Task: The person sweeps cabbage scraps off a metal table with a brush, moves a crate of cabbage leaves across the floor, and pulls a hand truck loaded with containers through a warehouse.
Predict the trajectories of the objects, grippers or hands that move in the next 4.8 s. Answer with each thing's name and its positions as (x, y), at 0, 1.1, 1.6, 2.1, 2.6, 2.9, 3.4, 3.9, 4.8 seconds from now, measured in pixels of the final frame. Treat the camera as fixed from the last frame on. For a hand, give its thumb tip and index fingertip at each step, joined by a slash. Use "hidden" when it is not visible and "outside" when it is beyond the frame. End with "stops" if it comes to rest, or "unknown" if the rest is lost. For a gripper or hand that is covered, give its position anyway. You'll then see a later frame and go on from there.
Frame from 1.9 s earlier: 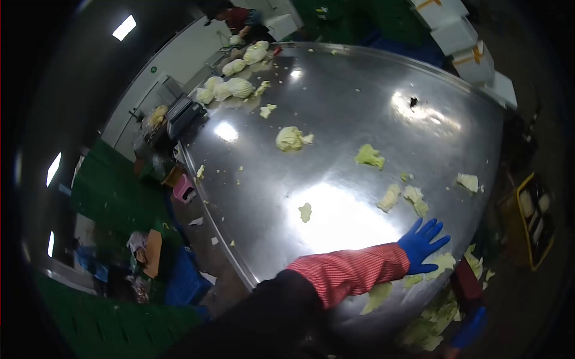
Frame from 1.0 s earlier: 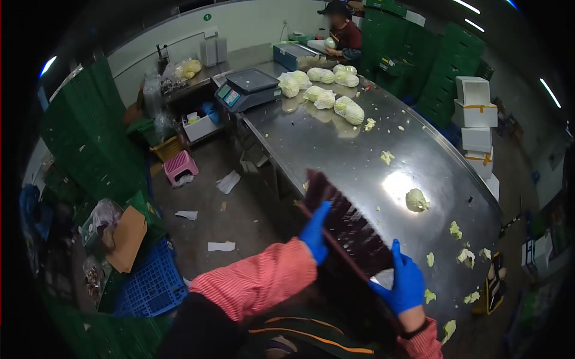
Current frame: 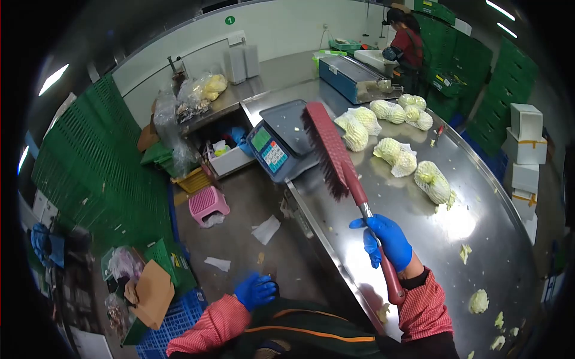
red hand brush: (346, 175) (274, 129) (288, 138) (314, 143) (339, 197) (419, 251) (380, 216) (429, 218) (441, 204)
digital weighing scale: (286, 141) (286, 141) (286, 141) (296, 139) (290, 118) (284, 109) stops
left hand: (256, 274)/(268, 278) (255, 171)/(262, 183) (269, 170)/(274, 181) (298, 183)/(301, 180) (293, 149)/(291, 147) (299, 132)/(296, 133) (340, 129)/(340, 129) (383, 157)/(402, 139) (405, 150)/(420, 134)
right hand: (373, 219)/(358, 228) (267, 151)/(277, 156) (274, 176)/(293, 171) (287, 172)/(304, 179) (310, 226)/(319, 238) (382, 272)/(393, 273) (349, 249)/(362, 252) (395, 231)/(403, 239) (413, 220)/(424, 227)

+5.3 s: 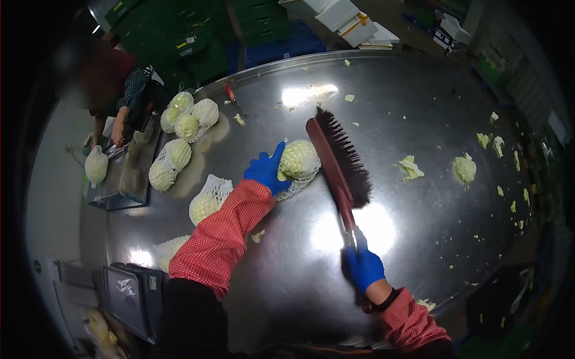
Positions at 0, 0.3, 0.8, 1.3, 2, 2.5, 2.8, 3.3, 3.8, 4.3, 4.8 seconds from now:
red hand brush: (341, 184) (299, 183) (383, 171) (254, 151) (410, 130) (320, 238) (300, 258) (264, 333) (419, 335) outside (510, 270)
cabbages in white foam net: (295, 164) (256, 164) (218, 164) (211, 166) stops
left hand: (289, 184)/(282, 143) (252, 177)/(245, 145) (215, 181)/(200, 154) (246, 201)/(241, 177) (261, 251)/(255, 229) (292, 287)/(291, 268) (273, 330)/(273, 320) (201, 350)/(202, 345) outside outside outside
right hand: (347, 252)/(358, 230) (307, 255)/(318, 235) (390, 223)/(398, 216) (285, 180)/(287, 170) (402, 160)/(406, 161) (364, 311)/(367, 288) (339, 303)/(344, 290) outside outside outside (502, 288)/(495, 296)

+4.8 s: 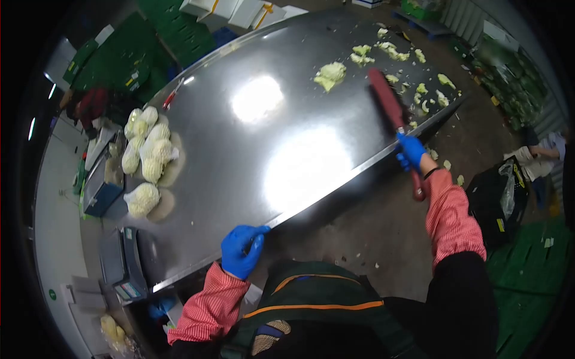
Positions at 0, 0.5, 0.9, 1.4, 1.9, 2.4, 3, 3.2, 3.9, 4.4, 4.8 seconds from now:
red hand brush: (393, 112) (315, 102) (355, 114) (428, 96) (448, 68) (381, 81) (432, 57) (448, 60) (460, 69) (405, 110) (439, 54)
left hand: (256, 236)/(261, 229) (304, 168)/(308, 164) (316, 113)/(320, 114) (348, 97)/(351, 97) (419, 97)/(419, 97) (419, 92)/(420, 91) (394, 109)/(394, 109) (394, 111)/(394, 112) (423, 98)/(423, 99) (410, 68)/(405, 67) (392, 89)/(390, 88)
right hand: (398, 134)/(399, 148) (345, 131)/(342, 129) (397, 143)/(401, 146) (452, 121)/(453, 131) (463, 87)/(463, 96) (409, 99)/(406, 102) (439, 70)/(439, 80) (452, 73)/(453, 82) (467, 86)/(467, 92) (432, 114)/(437, 122) (457, 71)/(459, 76)

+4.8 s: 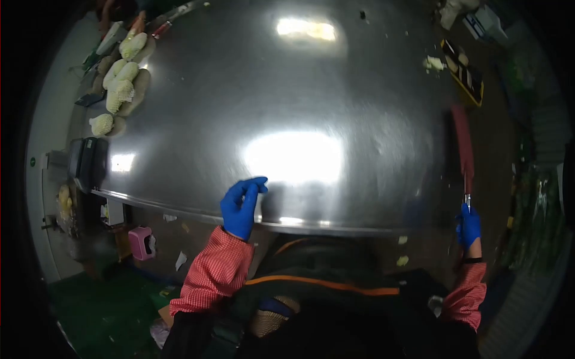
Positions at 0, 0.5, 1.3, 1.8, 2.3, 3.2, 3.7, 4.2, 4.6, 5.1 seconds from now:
red hand brush: (465, 162) (204, 147) (197, 14) hidden hidden (340, 49) (474, 143) (455, 179) (396, 175) (480, 206)
left hand: (253, 186)/(260, 180) (180, 187)/(180, 180) (178, 184)/(173, 174) unknown
right hand: (462, 208)/(456, 216) (257, 157)/(266, 154) (211, 28)/(219, 33) unknown

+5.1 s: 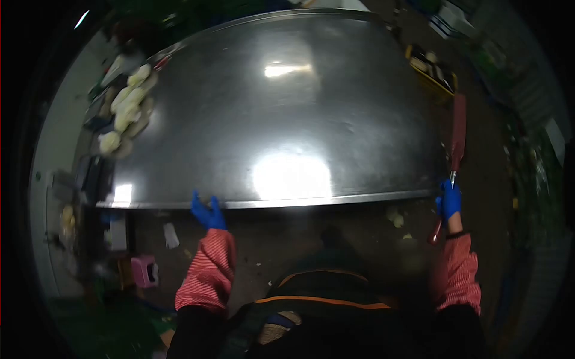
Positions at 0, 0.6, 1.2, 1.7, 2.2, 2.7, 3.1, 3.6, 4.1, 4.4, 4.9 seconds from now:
red hand brush: (457, 148) (335, 158) (430, 247) hidden hidden hidden hidden hidden hidden hidden hidden
white crate of cabbage leaves: (436, 148) (436, 148) (436, 148) (436, 148) (436, 148) (436, 148) (418, 135) (409, 143) (439, 140) (469, 151) (511, 143)
left hand: (212, 199)/(196, 193) (275, 303)/(268, 301) (336, 280)/(332, 277) (348, 253)/(342, 254) (421, 247)/(413, 247) (421, 201)/(419, 207) (410, 200)/(412, 204) (410, 201)/(406, 198) (419, 176)/(418, 179) (432, 171)/(427, 178) (490, 118)/(483, 124)
right hand: (445, 183)/(439, 188) (369, 203)/(368, 197) (440, 274)/(437, 273) (436, 249)/(433, 244) (483, 222)/(480, 223) (477, 146)/(477, 148) (419, 107)/(419, 108) (393, 111)/(388, 108) (450, 122)/(448, 123) (486, 145)/(482, 146) (519, 155)/(516, 154)

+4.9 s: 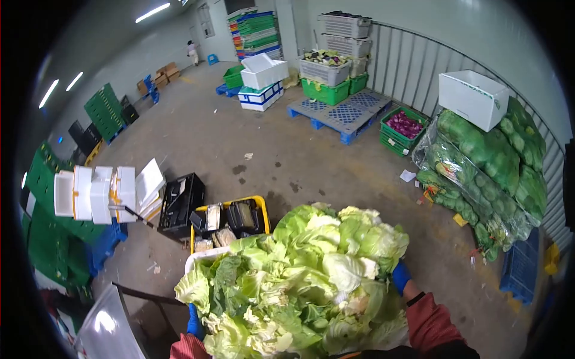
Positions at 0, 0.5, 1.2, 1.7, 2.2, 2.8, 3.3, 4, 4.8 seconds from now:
white crate of cabbage leaves: (301, 283) (316, 168) (317, 83) (319, 71) (319, 61) (328, 71) (329, 70) (326, 62) (315, 63)
left hand: (186, 293)/(204, 292) (232, 159)/(244, 164) (270, 78)/(279, 83) (279, 61)/(284, 67) (286, 48)/(289, 52) (307, 52)/(308, 58) (299, 49)/(301, 55) (292, 54)/(290, 54) (272, 91)/(271, 89)
right hand: (380, 258)/(376, 255) (399, 163)/(397, 160) (372, 86)/(371, 86) (369, 79)/(369, 80) (365, 73)/(365, 74) (370, 82)/(370, 85) (368, 83)/(364, 86) (343, 71)/(345, 74) (299, 59)/(298, 62)

